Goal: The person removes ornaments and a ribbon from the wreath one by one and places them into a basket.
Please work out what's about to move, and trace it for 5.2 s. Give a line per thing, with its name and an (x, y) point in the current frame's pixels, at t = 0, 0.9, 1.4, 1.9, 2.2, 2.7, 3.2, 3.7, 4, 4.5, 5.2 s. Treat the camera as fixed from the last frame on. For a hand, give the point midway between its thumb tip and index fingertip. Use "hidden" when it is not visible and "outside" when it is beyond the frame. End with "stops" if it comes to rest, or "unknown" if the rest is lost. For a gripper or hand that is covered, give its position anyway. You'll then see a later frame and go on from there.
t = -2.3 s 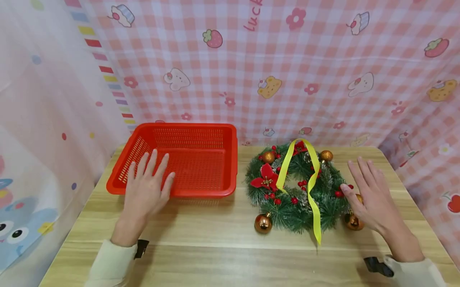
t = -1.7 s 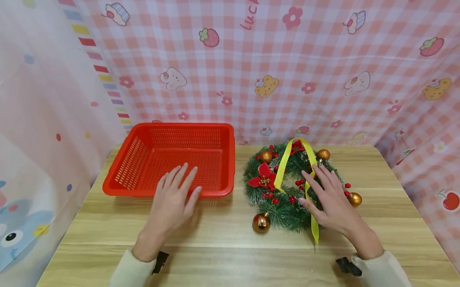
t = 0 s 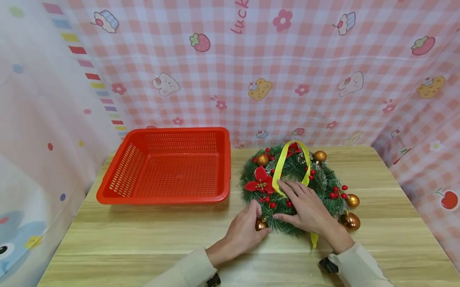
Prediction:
shiny copper ball ornament: (261, 226) (267, 224) (268, 226) (269, 227) (263, 222) (238, 196) (205, 177) (193, 176) (192, 176) (200, 177) (211, 179)
left hand: (263, 219) (266, 211) (269, 212) (271, 216) (266, 211) (240, 187) (207, 169) (196, 167) (197, 167) (227, 168) (233, 171)

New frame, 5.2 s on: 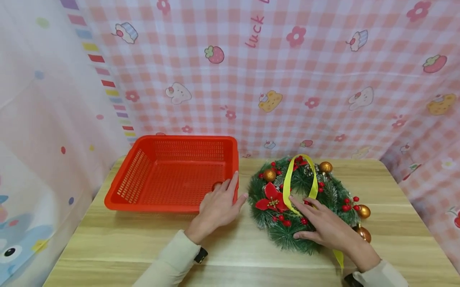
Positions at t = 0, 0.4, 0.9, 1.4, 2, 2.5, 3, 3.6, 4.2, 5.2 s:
green Christmas wreath: (300, 203) (302, 204) (302, 203) (301, 203) (295, 208) stops
glittery gold ball ornament: (270, 175) (270, 176) (270, 176) (270, 178) (262, 188) (261, 201) (261, 201) (261, 201) hidden (267, 201)
glittery gold ball ornament: (326, 167) (326, 167) (326, 167) (325, 166) (308, 163) (296, 163) stops
left hand: (241, 181) (242, 181) (241, 181) (241, 181) (241, 181) (241, 182) (241, 181) (251, 187) (265, 194) (269, 195)
right hand: (288, 212) (292, 197) (273, 192) (270, 200) (271, 212) (276, 221) (277, 212) (274, 213) unknown

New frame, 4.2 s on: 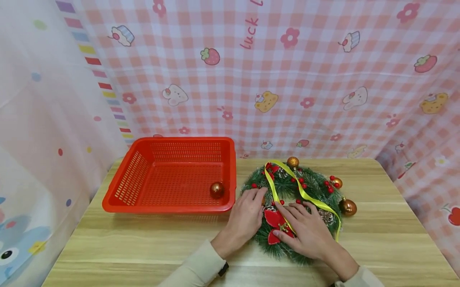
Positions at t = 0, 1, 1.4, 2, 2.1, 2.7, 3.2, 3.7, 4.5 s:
glittery gold ball ornament: hidden (264, 200) (263, 200) (263, 199) (264, 200) (250, 185) (219, 173) (201, 176) hidden
left hand: (262, 194) (267, 195) (266, 195) (266, 195) (267, 196) (255, 181) (224, 171) (205, 172) (215, 175)

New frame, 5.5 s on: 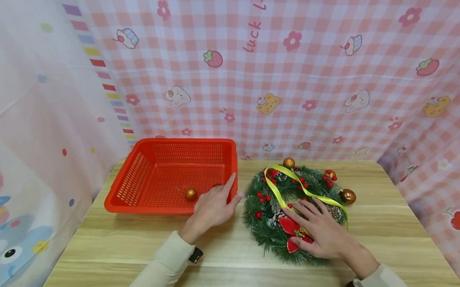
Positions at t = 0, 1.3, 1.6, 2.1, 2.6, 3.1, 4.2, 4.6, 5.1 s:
glittery gold ball ornament: (289, 163) (288, 164) (282, 164) (267, 167) (264, 169) (264, 169) (255, 178) (254, 185) (254, 188)
right hand: (282, 219) (260, 202) (258, 208) (262, 219) (275, 218) (304, 198) (307, 193) (307, 190) (313, 185)

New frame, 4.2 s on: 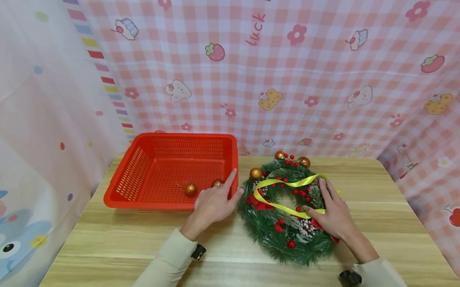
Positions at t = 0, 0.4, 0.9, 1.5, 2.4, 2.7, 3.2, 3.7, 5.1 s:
glittery gold ball ornament: (256, 174) (255, 181) (255, 184) (255, 184) (258, 197) (259, 198) (261, 196) (263, 195) (264, 191)
left hand: (238, 178) (238, 177) (238, 177) (238, 177) (238, 178) (256, 186) (262, 192) (265, 192) (266, 184)
right hand: (308, 189) (307, 186) (314, 181) (308, 190) (307, 184) stops

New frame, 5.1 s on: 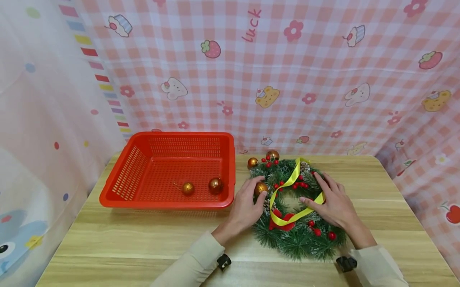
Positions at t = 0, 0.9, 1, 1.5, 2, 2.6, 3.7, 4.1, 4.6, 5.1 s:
glittery gold ball ornament: (261, 189) (257, 184) (257, 181) (243, 172) (216, 167) (195, 172) hidden hidden hidden hidden
left hand: (263, 182) (259, 175) (259, 173) (245, 165) (219, 160) (198, 164) (199, 164) (224, 164) (233, 171) (234, 171)

